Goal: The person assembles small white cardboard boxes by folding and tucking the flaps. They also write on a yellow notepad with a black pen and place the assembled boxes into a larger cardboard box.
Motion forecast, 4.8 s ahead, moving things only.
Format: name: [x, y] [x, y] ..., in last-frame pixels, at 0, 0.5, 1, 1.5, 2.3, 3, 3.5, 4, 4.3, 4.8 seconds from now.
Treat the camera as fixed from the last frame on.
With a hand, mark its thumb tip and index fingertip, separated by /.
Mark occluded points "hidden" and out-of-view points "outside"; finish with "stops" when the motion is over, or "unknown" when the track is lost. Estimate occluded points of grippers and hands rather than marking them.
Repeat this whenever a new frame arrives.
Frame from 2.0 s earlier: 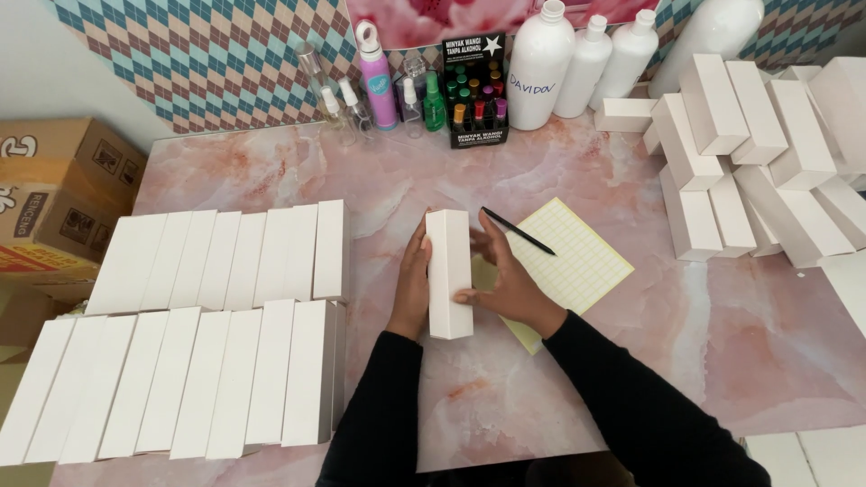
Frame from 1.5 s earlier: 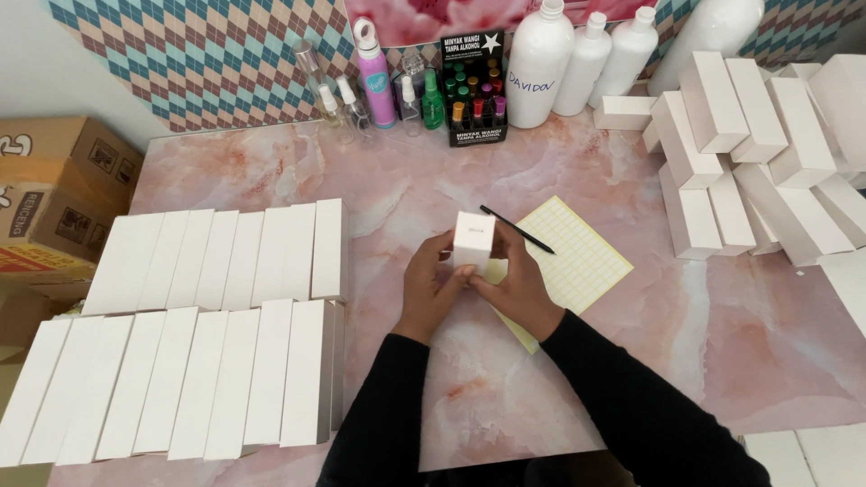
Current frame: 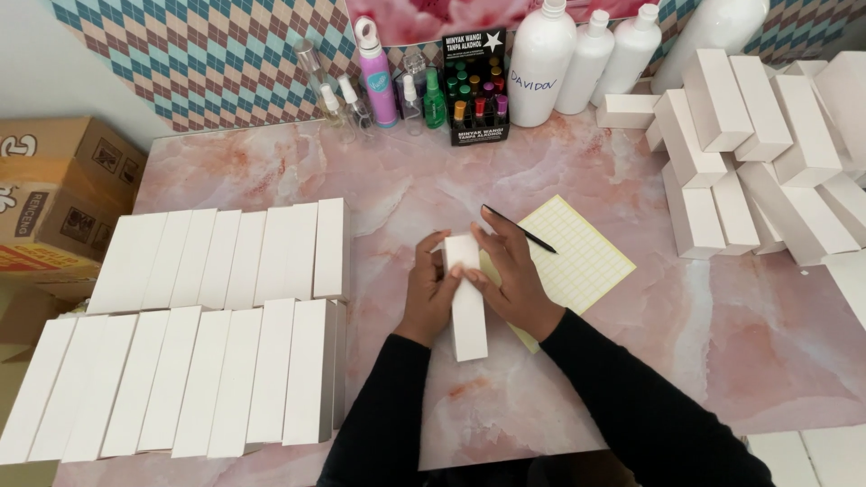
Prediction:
white cardboard box: [467, 298] [449, 282] [478, 257] [451, 245] [456, 274] [441, 267] [465, 277] [464, 269] [443, 266] [387, 369]
left hand: [455, 265]/[444, 232] [420, 242]/[428, 219] [440, 252]/[449, 226] [427, 248]/[423, 213] [430, 257]/[459, 238] [417, 251]/[447, 243] [472, 275]/[473, 240] [461, 266]/[429, 224] [444, 303]/[385, 267] [369, 451]/[303, 449]
right hand: [468, 271]/[471, 226] [449, 320]/[464, 237] [487, 260]/[511, 222] [461, 287]/[482, 232] [478, 261]/[470, 226] [446, 317]/[426, 287] [477, 268]/[482, 223] [472, 269]/[498, 212] [457, 302]/[472, 244] [427, 359]/[438, 298]

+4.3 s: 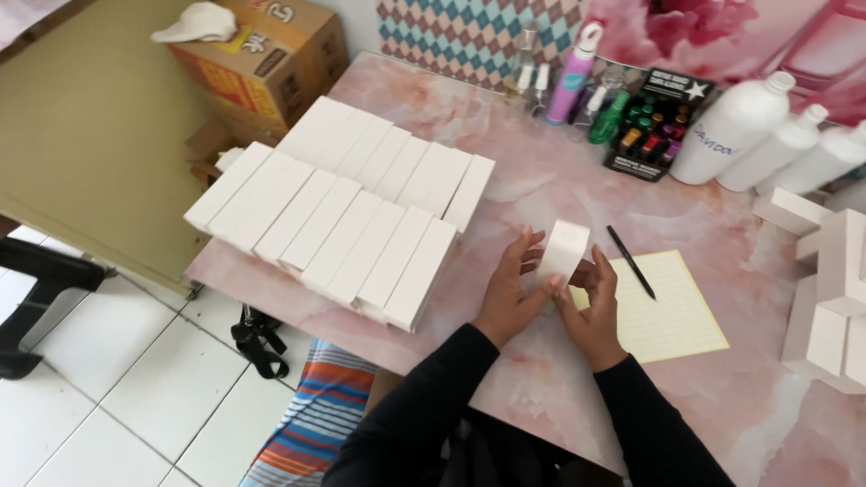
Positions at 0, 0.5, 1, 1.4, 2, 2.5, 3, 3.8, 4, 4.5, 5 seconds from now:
white cardboard box: [563, 254] [496, 304] [434, 191] [329, 69] [314, 109] [310, 119] [299, 124] stops
left hand: [558, 281]/[526, 226] [477, 345]/[441, 312] [378, 245]/[329, 206] [293, 99]/[290, 63] [299, 131]/[286, 110] [299, 145]/[282, 127] [328, 133]/[341, 89] [594, 375]/[616, 331] [594, 385]/[612, 339] [602, 363]/[628, 338] [861, 299]/outside
right hand: [558, 290]/[602, 247] [524, 316]/[558, 273] [463, 187]/[490, 164] [307, 84]/[338, 57] [293, 92]/[305, 116] [287, 106]/[299, 127] [325, 121]/[320, 126] [560, 366]/[576, 354] [560, 366]/[575, 355] [593, 360]/[586, 352] [848, 291]/[832, 280]

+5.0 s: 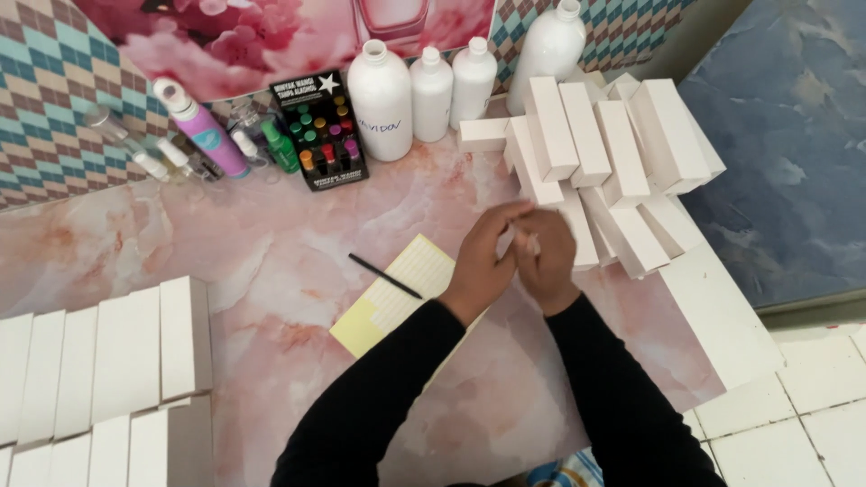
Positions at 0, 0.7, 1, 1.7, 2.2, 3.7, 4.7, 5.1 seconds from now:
white cardboard box: [552, 129] [548, 128] [456, 188] [308, 345] [291, 354] stops
black pen: [386, 276] [386, 276] [386, 276] [386, 276] [386, 276] [385, 271] [442, 296] [424, 302]
left hand: [529, 234]/[531, 201] [553, 180]/[536, 151] [468, 243]/[445, 217] [302, 368]/[284, 338] [303, 383]/[290, 353] [325, 382]/[308, 357] [411, 411]/[400, 362] [408, 410]/[400, 361]
right hand: [518, 233]/[510, 221] [538, 178]/[547, 160] [467, 254]/[473, 245] [332, 439]/[319, 425] [329, 438]/[317, 415] [392, 317]/[389, 300] [389, 298]/[401, 294] [368, 301]/[393, 309]

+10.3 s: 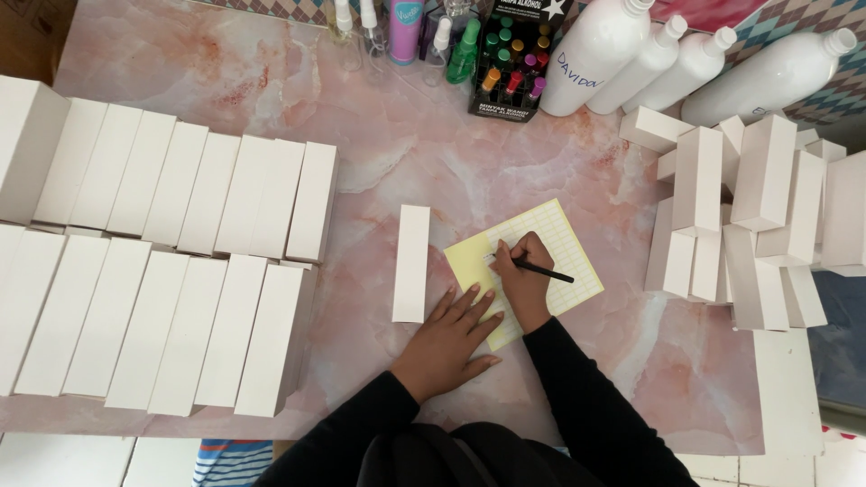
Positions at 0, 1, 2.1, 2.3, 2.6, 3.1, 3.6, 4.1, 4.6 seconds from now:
white cardboard box: [411, 262] [411, 262] [412, 263] [437, 262] [444, 288] [445, 308] [494, 289] [488, 294] [438, 321]
black pen: [534, 268] [547, 270] [510, 256] stops
left hand: [499, 361]/[501, 317] [499, 360]/[501, 316] [433, 321]/[397, 279] [436, 330]/[421, 294] [451, 338]/[423, 313] [448, 331]/[425, 300] [465, 361]/[442, 311] [460, 358]/[452, 325] [446, 338]/[418, 300]
right hand: [500, 242]/[511, 259] [514, 237]/[523, 253] [437, 303]/[440, 270] [437, 302]/[475, 247] [433, 327]/[481, 261] [430, 336]/[476, 308] [517, 257]/[539, 249] [509, 258]/[520, 247] [432, 374]/[449, 336]

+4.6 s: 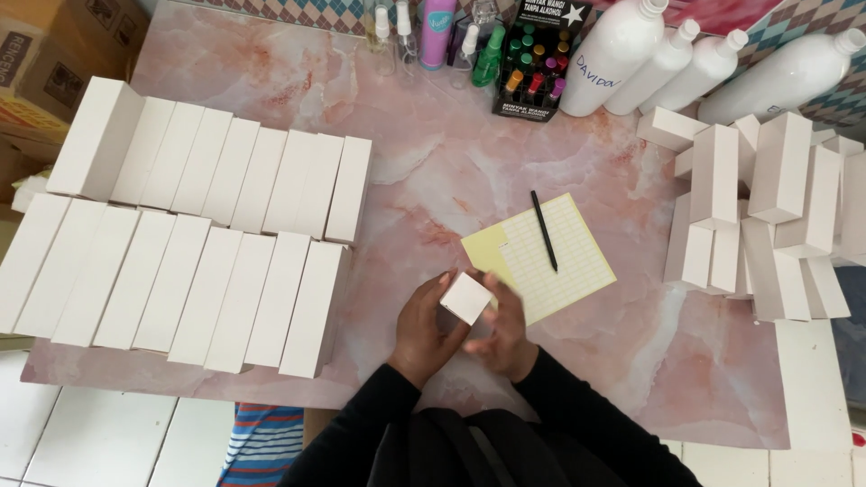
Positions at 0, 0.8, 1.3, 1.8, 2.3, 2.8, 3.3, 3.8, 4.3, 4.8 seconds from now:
white cardboard box: [464, 299] [479, 290] [479, 289] [480, 289] [478, 286] [473, 288] [474, 288] [474, 288] [479, 287] [481, 285]
small white label sticker: hidden hidden hidden [517, 244] [493, 272] [482, 272] [482, 274] [482, 273] [486, 276] [488, 279]
right hand: [459, 346]/[476, 307] [518, 248]/[512, 243] [517, 248]/[512, 247] [522, 247]/[518, 244] [506, 276]/[504, 269] [488, 282]/[494, 280] [486, 279]/[496, 280] [485, 279]/[496, 277] [497, 304]/[480, 288] [512, 285]/[503, 253]

